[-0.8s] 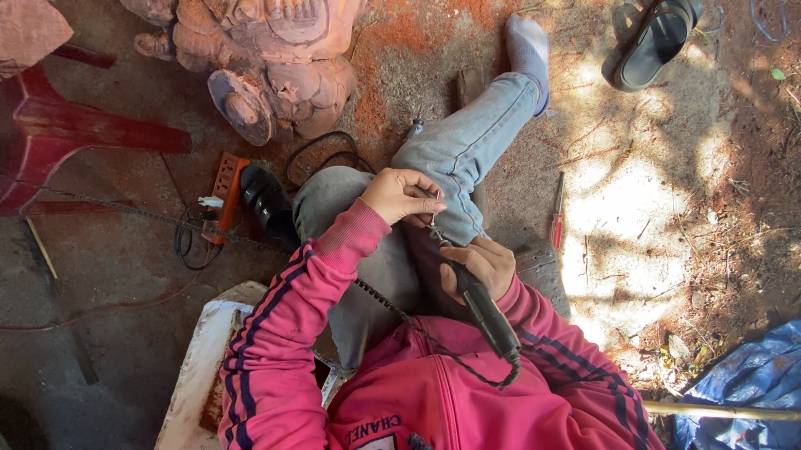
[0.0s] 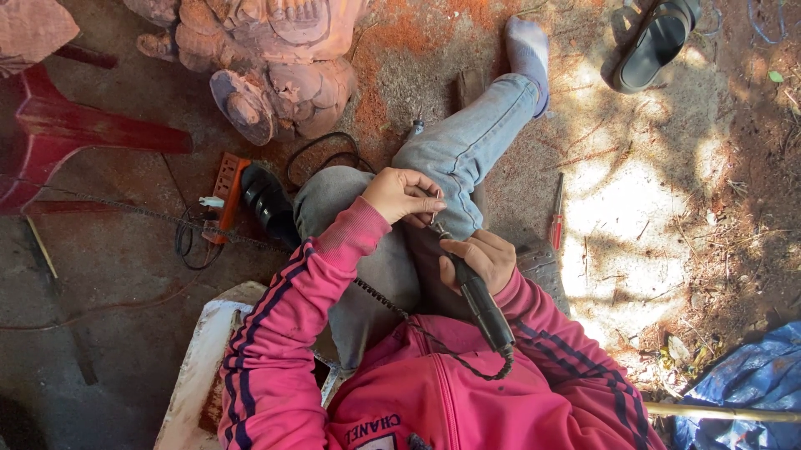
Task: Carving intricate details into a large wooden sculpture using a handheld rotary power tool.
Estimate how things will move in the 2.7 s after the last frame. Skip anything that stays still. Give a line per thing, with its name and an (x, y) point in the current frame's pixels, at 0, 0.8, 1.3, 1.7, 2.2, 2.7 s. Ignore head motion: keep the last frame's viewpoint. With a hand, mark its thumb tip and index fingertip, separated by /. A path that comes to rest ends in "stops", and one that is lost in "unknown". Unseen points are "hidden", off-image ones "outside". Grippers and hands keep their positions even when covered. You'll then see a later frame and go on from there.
black handheld rotary tool: (479, 301) (479, 301) (476, 302) (475, 303) (477, 301) (496, 297)
right hand: (441, 256)/(442, 243) (444, 258)/(445, 244) (441, 258)/(442, 243) (439, 260)/(440, 246) (441, 258)/(441, 244) (460, 251)/(461, 237)

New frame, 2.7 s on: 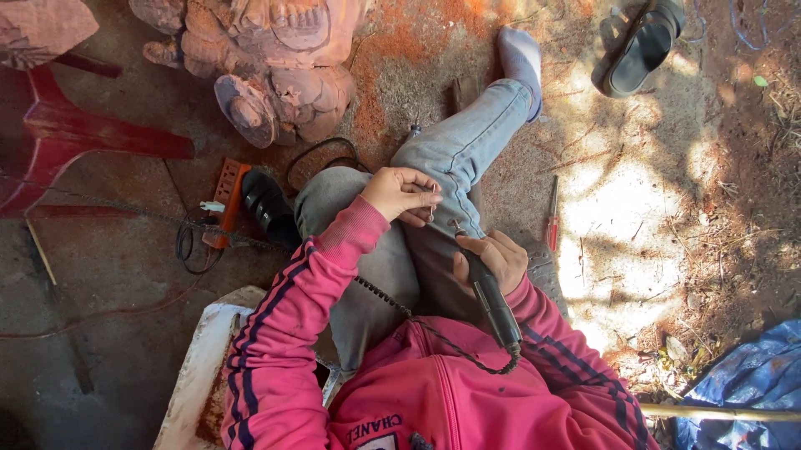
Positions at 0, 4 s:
black handheld rotary tool: (492, 297) (505, 238)
right hand: (456, 253)/(457, 239) (483, 201)/(500, 180)

